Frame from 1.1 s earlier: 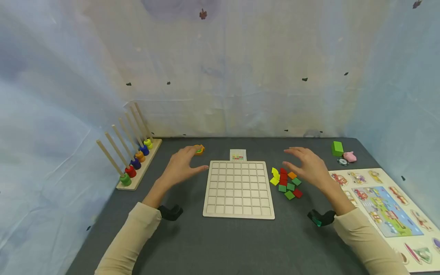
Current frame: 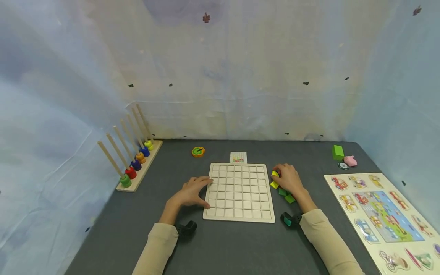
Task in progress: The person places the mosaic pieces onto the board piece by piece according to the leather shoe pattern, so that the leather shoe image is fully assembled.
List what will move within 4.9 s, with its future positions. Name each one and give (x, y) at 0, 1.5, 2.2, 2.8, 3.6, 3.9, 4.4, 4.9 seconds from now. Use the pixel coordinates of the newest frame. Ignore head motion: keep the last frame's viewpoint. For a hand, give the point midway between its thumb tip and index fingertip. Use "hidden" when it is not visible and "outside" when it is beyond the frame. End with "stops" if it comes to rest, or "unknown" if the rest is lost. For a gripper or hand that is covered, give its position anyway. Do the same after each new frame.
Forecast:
yellow angled mosaic tile: (275, 173) (223, 186) stops
yellow angled mosaic tile: (277, 179) (277, 179) (277, 179) (277, 179) (277, 179) (277, 179) (279, 178) (267, 171)
right hand: (270, 174) (218, 188) (219, 187) (218, 189) (266, 175) (273, 178) (275, 179) (263, 172)

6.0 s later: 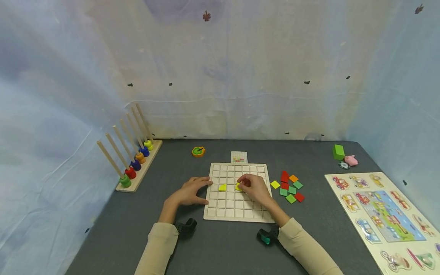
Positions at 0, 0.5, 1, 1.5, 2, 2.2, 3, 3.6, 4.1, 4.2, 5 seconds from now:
orange square tile: (293, 178) (293, 178) (293, 178) (292, 178) (292, 177) (281, 175) (230, 191) (220, 195) stops
right hand: (235, 185) (237, 186) (269, 181) (289, 177) (290, 178) (279, 178) (225, 193) (219, 199) (220, 196) (223, 193) (268, 184)

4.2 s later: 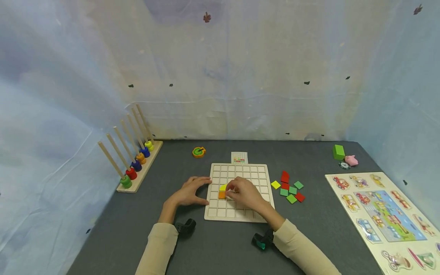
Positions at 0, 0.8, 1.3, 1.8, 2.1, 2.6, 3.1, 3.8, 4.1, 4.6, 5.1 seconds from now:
yellow square tile: (276, 185) (275, 184) (275, 184) (247, 189) (235, 194) (230, 196) stops
right hand: (223, 194) (269, 184) (272, 184) (244, 191) (232, 196) (228, 199) (232, 195) (278, 185) (287, 184) (293, 185) (297, 184)

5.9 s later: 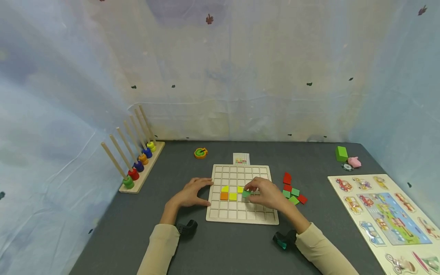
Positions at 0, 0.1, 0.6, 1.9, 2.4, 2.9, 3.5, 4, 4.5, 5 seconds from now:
green square tile: (246, 194) (238, 197) (223, 204) stops
red square tile: (287, 187) (287, 187) (287, 187) hidden (287, 187) (288, 186) (264, 190) (236, 203) (233, 206) (232, 205)
right hand: (244, 195) (236, 198) (221, 208) (274, 186) (285, 189) (285, 188) (260, 192) (233, 205) stops

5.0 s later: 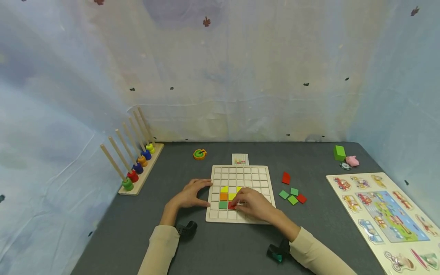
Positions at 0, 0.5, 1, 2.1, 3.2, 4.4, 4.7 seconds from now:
red square tile: (286, 181) (286, 180) (285, 180) (249, 196) (241, 205) stops
green square tile: (284, 195) (284, 195) (284, 195) (284, 195) (284, 195) (264, 199) (254, 204)
right hand: (231, 208) (267, 185) (280, 181) (244, 198) (247, 200) (259, 200) (250, 206)

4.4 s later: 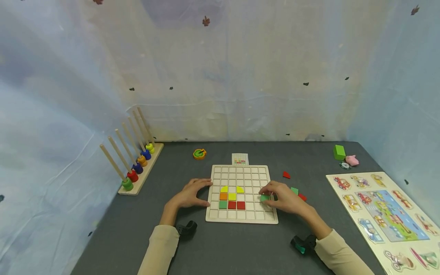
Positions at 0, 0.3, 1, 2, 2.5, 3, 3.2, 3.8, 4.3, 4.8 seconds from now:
green square tile: (264, 199) (254, 204) (250, 206) stops
light green square tile: (292, 200) (292, 200) (292, 200) (292, 198) (291, 198) (286, 197) (272, 199) (259, 205) stops
right hand: (259, 200) (249, 206) (247, 210) (266, 193) (285, 197) (280, 198) (267, 200) (256, 207) (258, 205) (288, 192)

